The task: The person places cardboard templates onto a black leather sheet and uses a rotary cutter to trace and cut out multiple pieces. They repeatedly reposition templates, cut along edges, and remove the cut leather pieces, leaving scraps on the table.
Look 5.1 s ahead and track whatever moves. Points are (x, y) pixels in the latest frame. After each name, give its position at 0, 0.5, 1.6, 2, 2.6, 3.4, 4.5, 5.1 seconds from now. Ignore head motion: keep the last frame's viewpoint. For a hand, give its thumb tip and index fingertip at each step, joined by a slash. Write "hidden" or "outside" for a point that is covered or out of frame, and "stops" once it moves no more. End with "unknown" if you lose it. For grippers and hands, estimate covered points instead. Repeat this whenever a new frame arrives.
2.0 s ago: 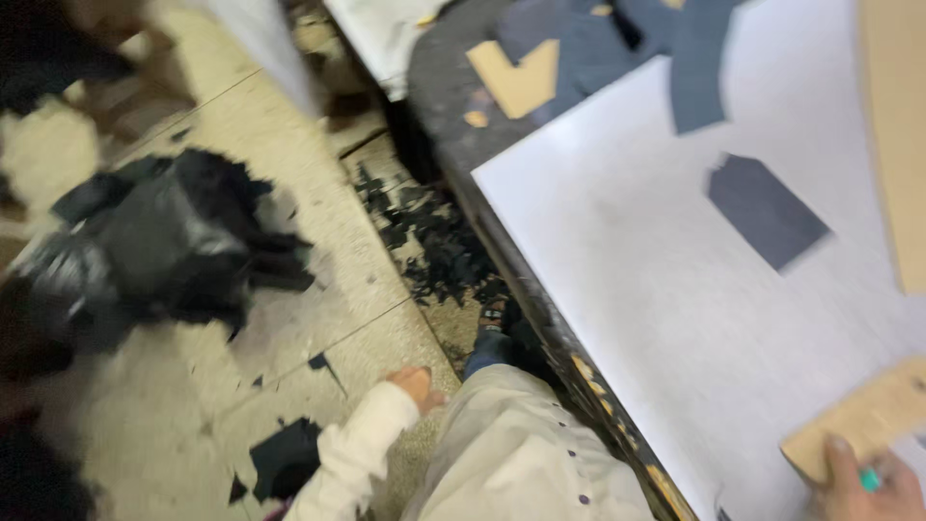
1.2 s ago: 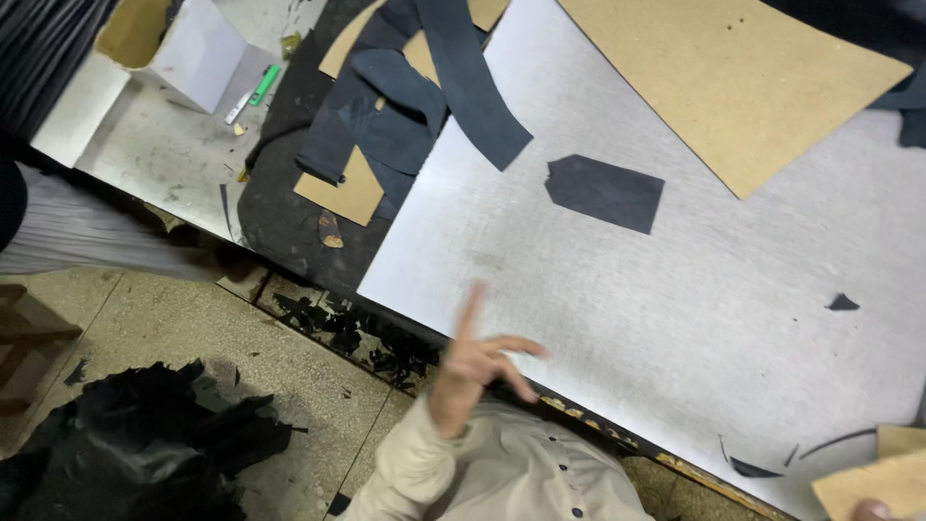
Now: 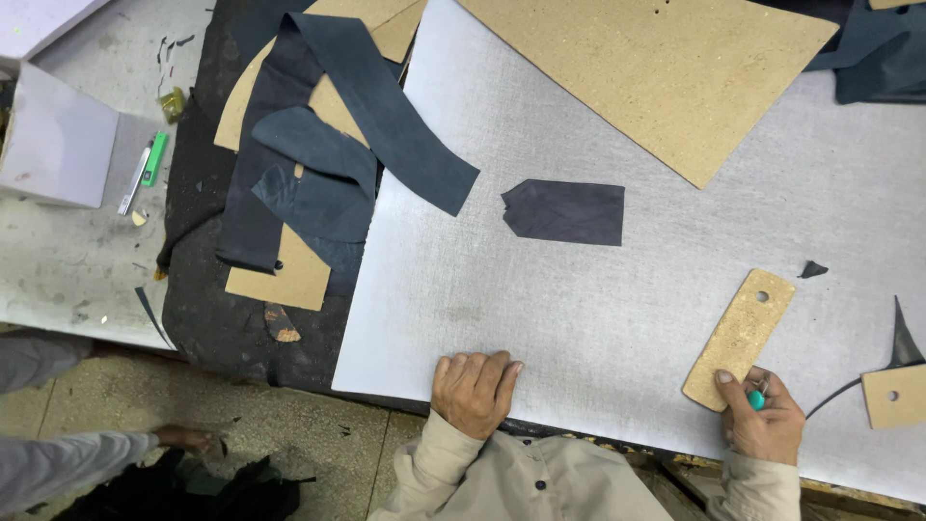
narrow rounded cardboard template: (739, 339) (625, 239) (597, 121) stops
green-handled cutter: (757, 398) (693, 286) (609, 269) (596, 323) (593, 345) outside (848, 398) (829, 343)
tag-shaped black leather piece: (564, 211) (564, 211) (527, 233) (481, 337) (339, 176) stops
small labelled cardboard template: (897, 397) (897, 397) (897, 397) (897, 397) (897, 397) (897, 397) (902, 386) outside
pointed leather scrap with thin tail: (901, 342) (901, 342) (901, 342) (901, 342) (901, 342) (901, 342) (901, 342) (847, 330)
left hand: (518, 364)/(503, 358) (514, 370)/(502, 361) (482, 378)/(438, 324) (486, 355)/(494, 350) (336, 297)/(307, 271) outside (759, 427)/(753, 389) (726, 421)/(729, 419)
right hand: (723, 372)/(729, 371) (666, 283)/(663, 262) (569, 281)/(579, 272) (555, 337)/(555, 310) (557, 347)/(565, 342) outside (822, 408)/(898, 379) (822, 354)/(833, 344)

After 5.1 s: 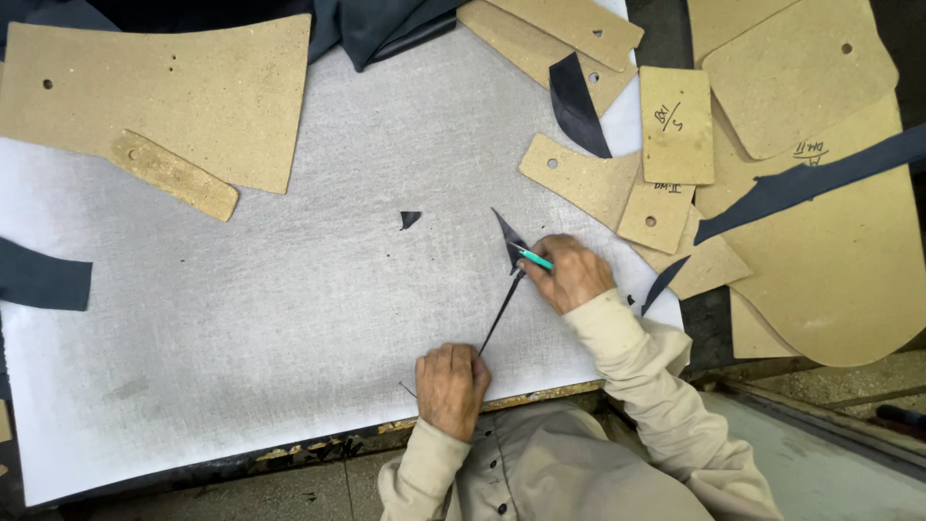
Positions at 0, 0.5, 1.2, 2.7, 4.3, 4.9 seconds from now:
green-handled cutter: (532, 258) (582, 130) (420, 202) (482, 321) (350, 121) hidden
large flared cardboard template: (166, 98) (166, 98) (166, 98) (166, 98) (194, 112) hidden
curved black leather offcut: (577, 104) (573, 99) (384, 223) hidden hidden hidden
left hand: (473, 368)/(471, 365) (438, 479)/(427, 461) (465, 394)/(462, 392) (381, 434)/(372, 417) (338, 333)/(279, 279) (353, 293)/(315, 243)
right hand: (528, 271)/(540, 256) (570, 152)/(605, 127) (425, 218)/(430, 202) (465, 328)/(477, 327) (321, 134)/(333, 149) unknown

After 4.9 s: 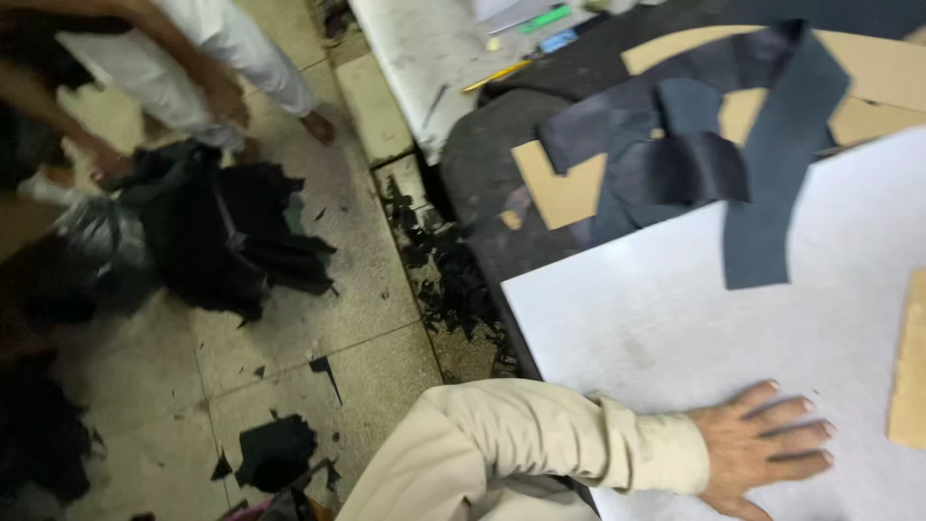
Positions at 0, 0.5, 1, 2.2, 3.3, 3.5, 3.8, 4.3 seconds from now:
green-handled cutter: hidden hidden (585, 401) (368, 272) (276, 354) (291, 355) (281, 332) (313, 349)
left hand: (761, 519)/(817, 461) (504, 452)/(503, 425) outside (242, 375)/(251, 385) (174, 352)/(179, 357) (170, 356)/(177, 361) (176, 362)/(183, 372) (174, 342)/(181, 351)

